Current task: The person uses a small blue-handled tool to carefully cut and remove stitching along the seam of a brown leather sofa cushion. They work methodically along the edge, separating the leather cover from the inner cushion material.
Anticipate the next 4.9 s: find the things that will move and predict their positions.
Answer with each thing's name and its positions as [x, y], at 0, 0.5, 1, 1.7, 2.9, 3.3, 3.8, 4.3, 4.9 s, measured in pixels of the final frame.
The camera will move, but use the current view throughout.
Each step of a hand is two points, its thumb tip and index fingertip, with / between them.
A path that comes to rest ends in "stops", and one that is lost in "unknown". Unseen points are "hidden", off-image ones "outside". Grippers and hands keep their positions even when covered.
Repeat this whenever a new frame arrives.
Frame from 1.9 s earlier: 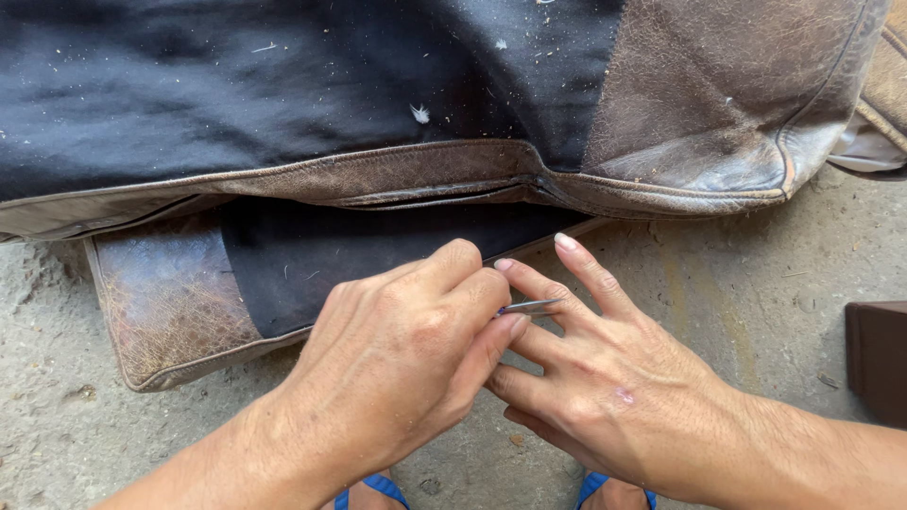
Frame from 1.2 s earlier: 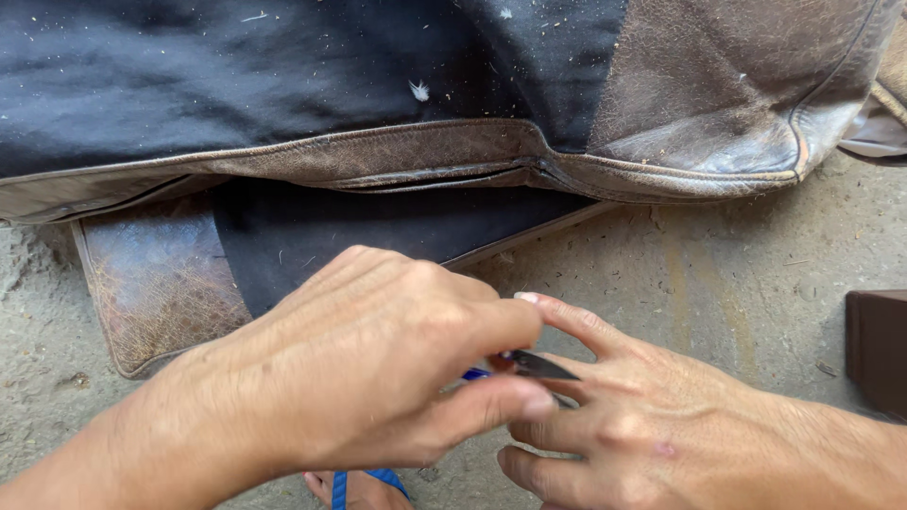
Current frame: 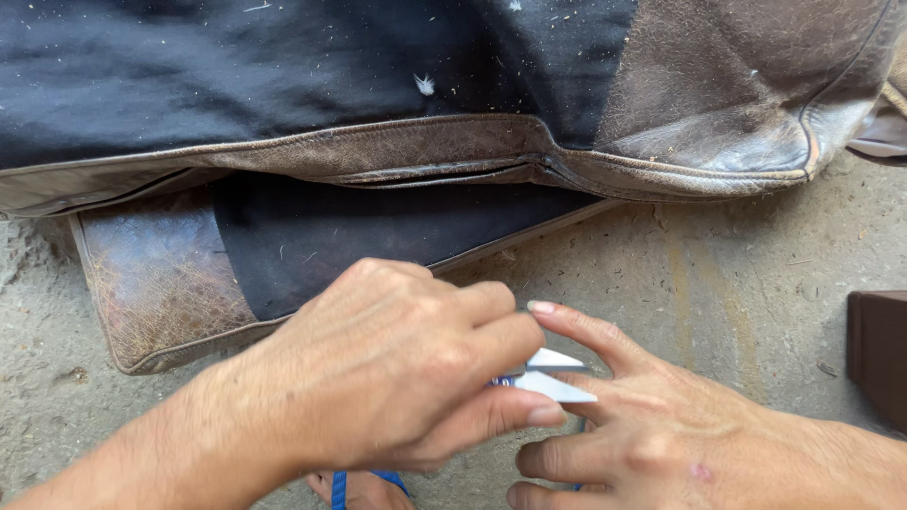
blue-handled thread snips: [527, 375] [526, 357] [555, 375] [553, 359] [557, 352] [557, 343] [543, 318] [561, 340] [554, 336]
left hand: [547, 417]/[499, 363] [548, 387]/[486, 360] [558, 407]/[503, 361] [555, 389]/[498, 348] [552, 379]/[516, 321] [547, 368]/[513, 308] [544, 352]/[509, 287] [548, 363]/[522, 298] [537, 362]/[515, 293]
right hand: outside/[538, 504] outside [549, 502]/[526, 485] outside/[521, 501] outside/[522, 489] [565, 501]/[525, 483] stops

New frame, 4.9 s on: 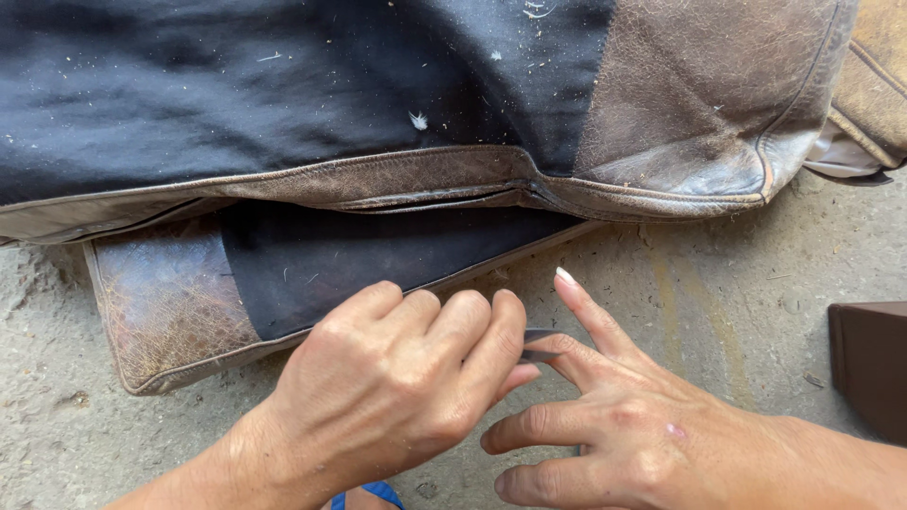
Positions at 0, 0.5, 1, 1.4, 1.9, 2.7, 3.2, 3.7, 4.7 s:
blue-handled thread snips: [536, 346] [546, 353] [546, 351] [537, 347] [535, 352] [544, 349] [541, 350] [530, 319] [508, 268]
left hand: [520, 371]/[497, 306] [538, 376]/[508, 310] [539, 374]/[513, 309] [527, 375]/[503, 309] [527, 376]/[502, 312] [539, 368]/[508, 306] [533, 371]/[508, 307] [531, 348]/[494, 295] [484, 272]/[487, 241]
right hand: [555, 504]/[517, 490] [559, 499]/[518, 488] [559, 504]/[518, 489] outside/[521, 489] [559, 505]/[519, 490] outside/[517, 490] outside/[519, 486] outside/[517, 487] [545, 378]/[515, 346]

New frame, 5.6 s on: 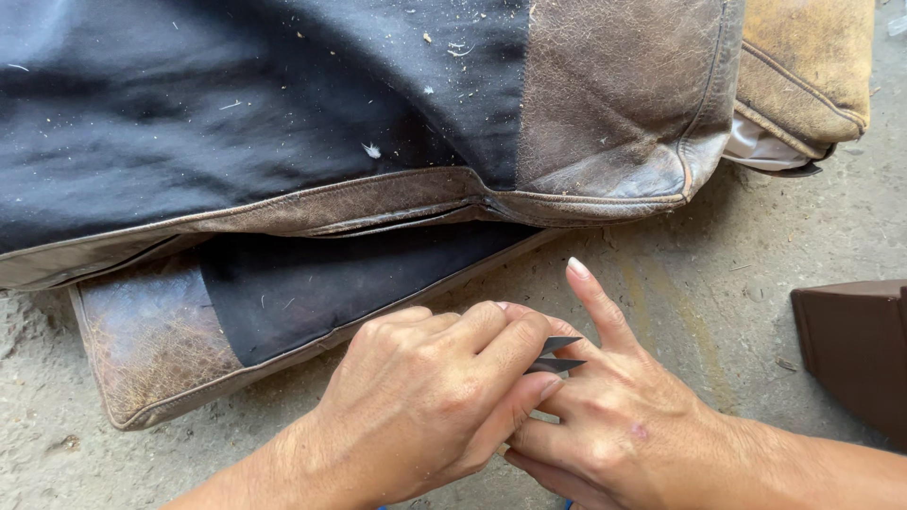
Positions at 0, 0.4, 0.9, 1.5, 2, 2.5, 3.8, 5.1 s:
blue-handled thread snips: [553, 354] [555, 362] [542, 348] [507, 315] [584, 288] [636, 283] [736, 221] [704, 231]
brown leather cushion with black fabric panel: [368, 108] [368, 108] [368, 108] [368, 108] [368, 108] [368, 108] [368, 108] [335, 100]
left hand: [544, 385]/[547, 339] [543, 391]/[541, 339] [535, 378]/[528, 337] [509, 347]/[480, 322] [568, 307]/[565, 253] [565, 382]/[600, 384] [545, 417]/[564, 347] [609, 226]/[648, 186]
right hand: [529, 453]/[527, 442] [527, 452]/[513, 431] [525, 452]/[505, 432] [531, 478]/[502, 450] [570, 315]/[532, 281] [634, 274]/[613, 268] [668, 230]/[696, 200] [628, 242]/[648, 210]

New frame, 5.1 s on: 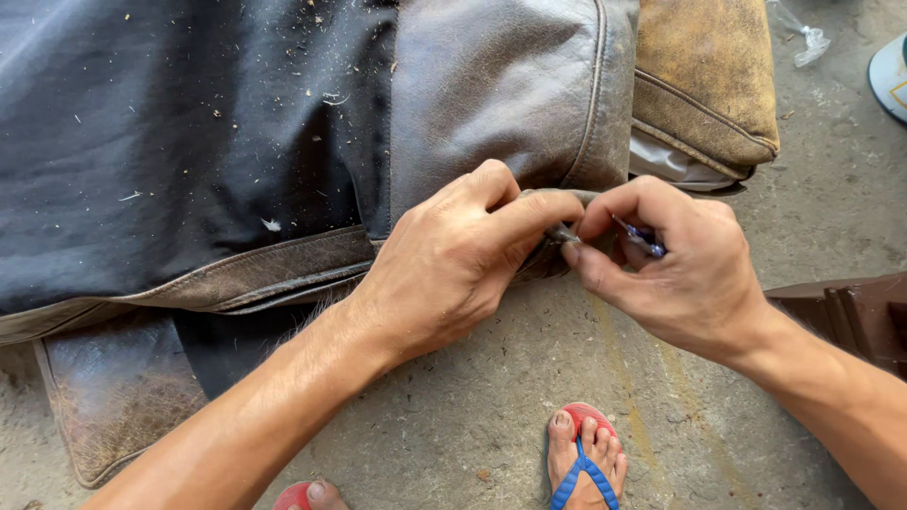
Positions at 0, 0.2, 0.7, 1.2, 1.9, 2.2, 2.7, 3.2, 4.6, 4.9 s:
blue-handled thread snips: [639, 238] [643, 246] [713, 211] [572, 273] [562, 279] [569, 275] [557, 285] [562, 280] [610, 252] [605, 254]
brown leather cushion with black fabric panel: [291, 142] [304, 144] [324, 154] [324, 158] [330, 154] [327, 157] [330, 152] [329, 150] [324, 152] [322, 154]
left hand: [549, 243]/[577, 205] [546, 295]/[571, 218] [546, 281]/[543, 235] [545, 279]/[541, 236] [553, 287]/[555, 238] [550, 282]/[549, 238] [561, 298]/[554, 240] [547, 277]/[556, 237] [517, 284]/[559, 264] [515, 284]/[555, 257]
right hand: [574, 254]/[588, 223] [582, 255]/[600, 227] [652, 235]/[638, 221] [595, 280]/[565, 305] [578, 279]/[560, 313] [594, 275]/[565, 311] [584, 284]/[582, 324] [585, 281]/[580, 326] [570, 264]/[565, 250] [572, 261]/[566, 249]

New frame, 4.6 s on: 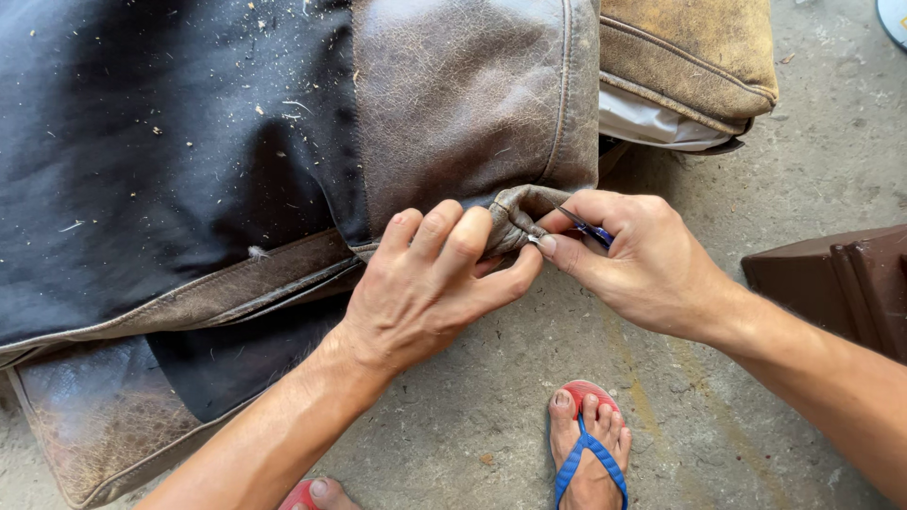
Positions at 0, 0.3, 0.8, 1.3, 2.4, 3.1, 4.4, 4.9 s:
blue-handled thread snips: [591, 231] [586, 233] [576, 232] [565, 273] [272, 175] [413, 234] [391, 274] [418, 285]
brown leather cushion with black fabric panel: [279, 144] [277, 147] [271, 145] [235, 147] outside outside [14, 152] [16, 141]
left hand: [494, 272]/[535, 250] [491, 273]/[531, 242] [479, 272]/[502, 238] [476, 308]/[462, 281] [253, 261]/[219, 254] [340, 269]/[331, 253] [312, 271]/[330, 210] [340, 279]/[362, 213]
right hand: [549, 247]/[544, 232] [551, 244]/[545, 231] [536, 239]/[526, 224] [506, 273]/[503, 256] [239, 188]/[277, 203] [378, 236]/[380, 216] [391, 283]/[409, 282] [394, 279]/[417, 282]

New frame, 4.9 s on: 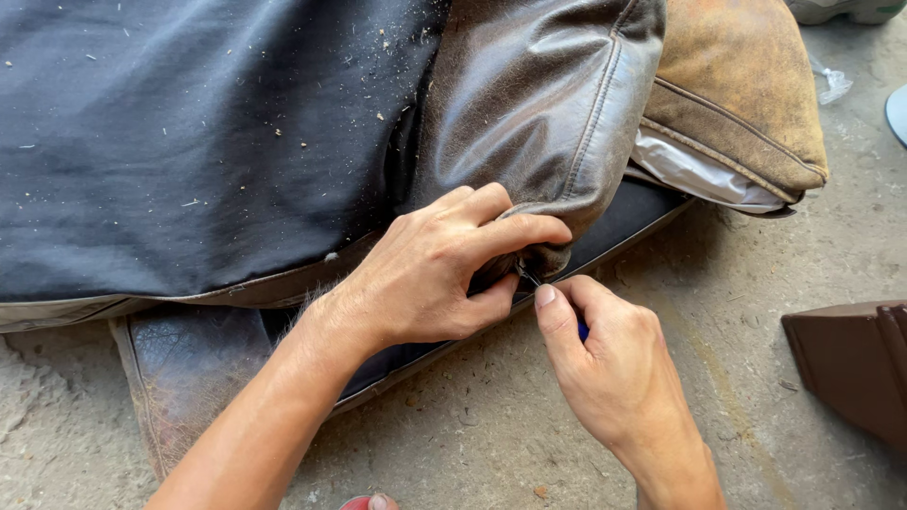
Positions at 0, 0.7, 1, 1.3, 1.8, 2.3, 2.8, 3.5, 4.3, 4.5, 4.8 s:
blue-handled thread snips: [556, 299] [571, 314] [568, 307] [565, 306] [564, 304] [554, 293] [579, 308] [583, 312] [608, 287] [598, 290] [579, 290]
brown leather cushion with black fabric panel: [305, 142] [307, 153] [308, 161] [314, 160] [307, 158] [305, 162] [312, 165] [313, 165] [316, 162] stops
left hand: [508, 284]/[557, 229] [524, 301]/[538, 245] [529, 302]/[541, 248] [528, 307]/[540, 248] [525, 302]/[536, 251] [528, 298]/[538, 253] [541, 296]/[549, 254] [543, 304]/[555, 254] [536, 294]/[562, 247] [535, 298]/[563, 246] [539, 301]/[563, 245]
right hand: [543, 290]/[546, 298] [593, 295]/[546, 326] [566, 312]/[559, 312] [548, 298]/[553, 300] [577, 278]/[557, 333] [562, 302]/[552, 315] [554, 289]/[568, 300] [556, 301]/[570, 305] [588, 294]/[589, 297] [561, 282]/[585, 259] [562, 282]/[575, 262]

